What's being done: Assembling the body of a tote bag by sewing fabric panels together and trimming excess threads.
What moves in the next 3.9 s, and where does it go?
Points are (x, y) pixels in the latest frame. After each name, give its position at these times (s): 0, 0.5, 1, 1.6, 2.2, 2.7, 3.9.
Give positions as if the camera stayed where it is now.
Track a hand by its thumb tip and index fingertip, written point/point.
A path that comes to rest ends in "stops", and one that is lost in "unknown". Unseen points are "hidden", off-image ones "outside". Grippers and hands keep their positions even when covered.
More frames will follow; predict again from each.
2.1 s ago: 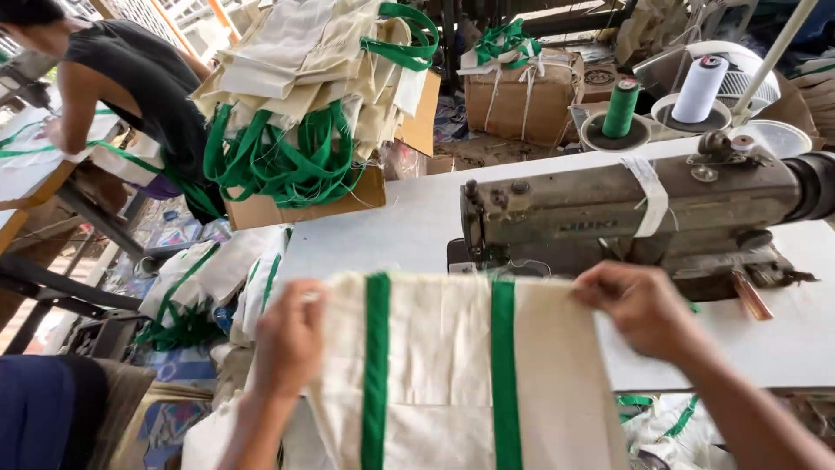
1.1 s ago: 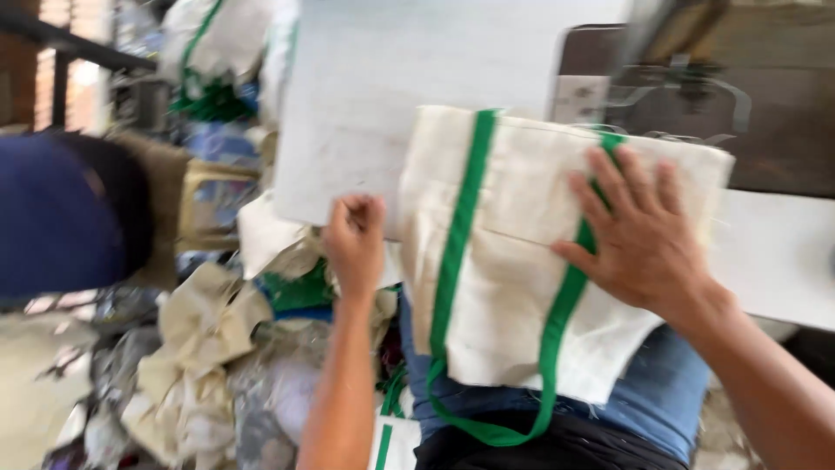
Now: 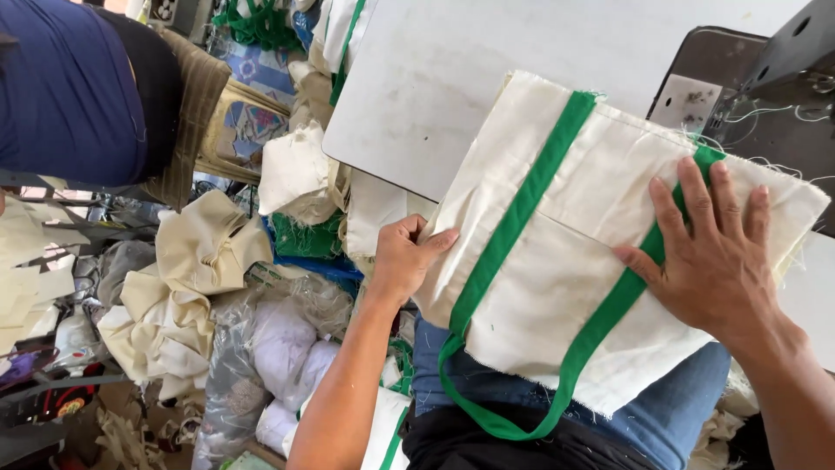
cream tote bag panels with green straps: (594, 238) (602, 249) (588, 240) (590, 240) (586, 245) (583, 245) (579, 250)
left hand: (457, 236)/(425, 251) (493, 241)/(502, 239) (460, 208)/(439, 221) (461, 196)/(447, 195) (469, 200)/(452, 198) (461, 196)/(447, 193) (461, 197)/(452, 193)
right hand: (621, 254)/(655, 181) (618, 253)/(654, 181) (620, 252)/(654, 179) (636, 255)/(669, 185) (675, 337)/(684, 339) (675, 345)/(679, 358) (665, 346)/(667, 352)

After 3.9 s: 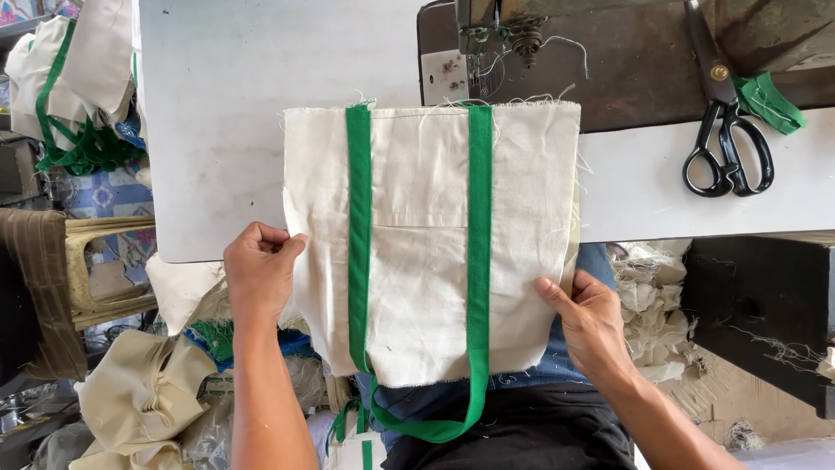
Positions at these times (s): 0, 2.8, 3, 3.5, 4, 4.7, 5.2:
cream tote bag panels with green straps: (427, 238) (454, 210) (429, 229) (434, 232) (433, 229) (433, 218) (435, 205)
left hand: (301, 242)/(293, 242) (296, 239)/(267, 250) (298, 240)/(266, 239) (292, 231)/(279, 223) (296, 233)/(274, 210) (482, 171)/(472, 107) (488, 156)/(478, 96)
right hand: (534, 284)/(541, 286) (592, 87)/(606, 71) (556, 99)/(569, 82) (549, 106)/(561, 99) (545, 103)/(560, 95) (552, 87)/(567, 72) (553, 71)/(573, 65)

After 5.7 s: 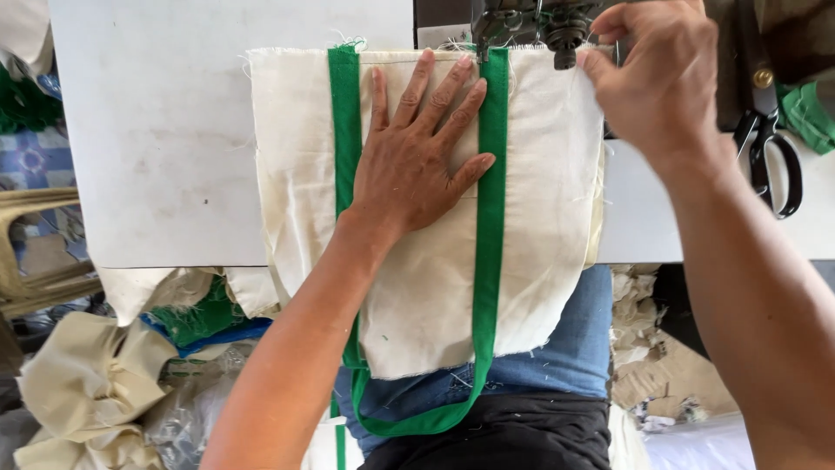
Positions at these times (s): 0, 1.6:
right hand: (579, 52)/(599, 37) (829, 213)/outside

